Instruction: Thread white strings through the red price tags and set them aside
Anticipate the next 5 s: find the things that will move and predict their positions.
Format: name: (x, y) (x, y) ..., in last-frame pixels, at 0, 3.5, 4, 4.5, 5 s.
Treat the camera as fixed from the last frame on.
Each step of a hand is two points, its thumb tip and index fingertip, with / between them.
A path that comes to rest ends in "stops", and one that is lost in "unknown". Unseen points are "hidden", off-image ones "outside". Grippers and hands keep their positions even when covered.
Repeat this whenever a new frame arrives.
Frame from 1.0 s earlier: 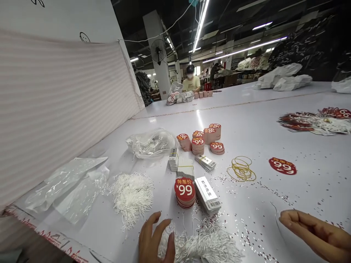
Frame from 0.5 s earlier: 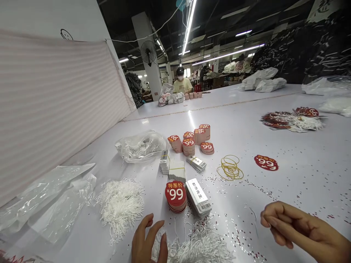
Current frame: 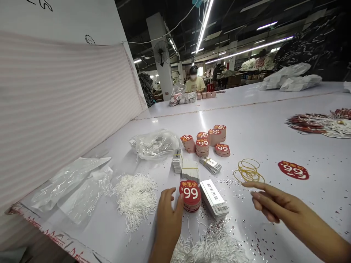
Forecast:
red 99 price tag: (190, 192) hidden hidden outside outside
white barcode tag: (214, 196) hidden hidden outside hidden

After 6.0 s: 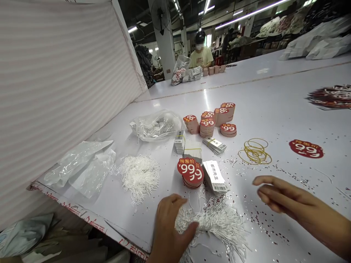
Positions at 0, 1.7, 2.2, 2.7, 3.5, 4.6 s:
red 99 price tag: (186, 167) hidden hidden outside outside hidden

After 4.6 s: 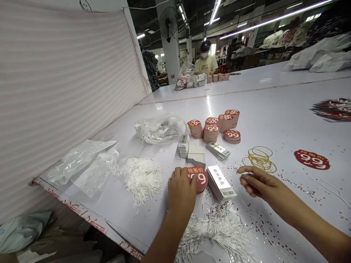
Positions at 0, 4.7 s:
red 99 price tag: (198, 178) outside
white barcode tag: (221, 180) outside
left hand: (192, 174)/(189, 169) outside
right hand: (240, 170)/(235, 174) outside

